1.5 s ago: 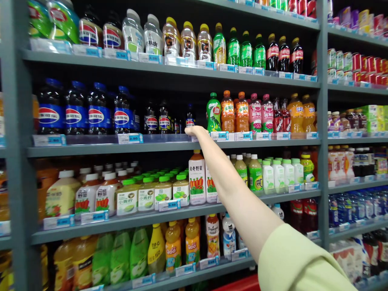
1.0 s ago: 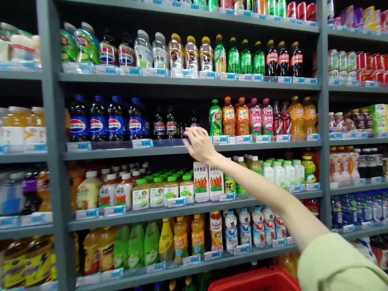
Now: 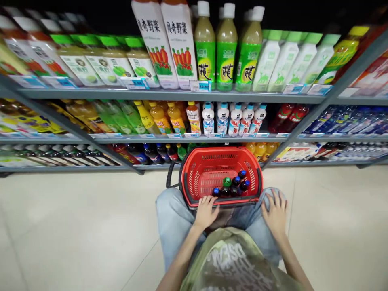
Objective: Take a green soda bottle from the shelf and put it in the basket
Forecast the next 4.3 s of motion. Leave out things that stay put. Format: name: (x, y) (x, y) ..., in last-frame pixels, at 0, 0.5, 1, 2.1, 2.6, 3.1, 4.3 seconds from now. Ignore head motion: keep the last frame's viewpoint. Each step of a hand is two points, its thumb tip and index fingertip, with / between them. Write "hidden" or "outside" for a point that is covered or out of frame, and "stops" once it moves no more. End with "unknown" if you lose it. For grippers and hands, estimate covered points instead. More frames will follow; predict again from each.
green soda bottle: (227, 184) (227, 184) (228, 182) hidden (216, 175) (224, 173) (226, 199)
left hand: (217, 204)/(217, 199) (226, 190)/(227, 187) (227, 183)/(230, 179) (214, 178)/(213, 173) (217, 172)/(218, 170) (231, 169)/(231, 165) (237, 166)/(231, 172)
right hand: (264, 201)/(266, 195) (264, 200)/(265, 194) (264, 201)/(264, 194) (262, 200)/(263, 193) (262, 201)/(261, 194) (244, 197)/(250, 183) (247, 231)/(227, 232)

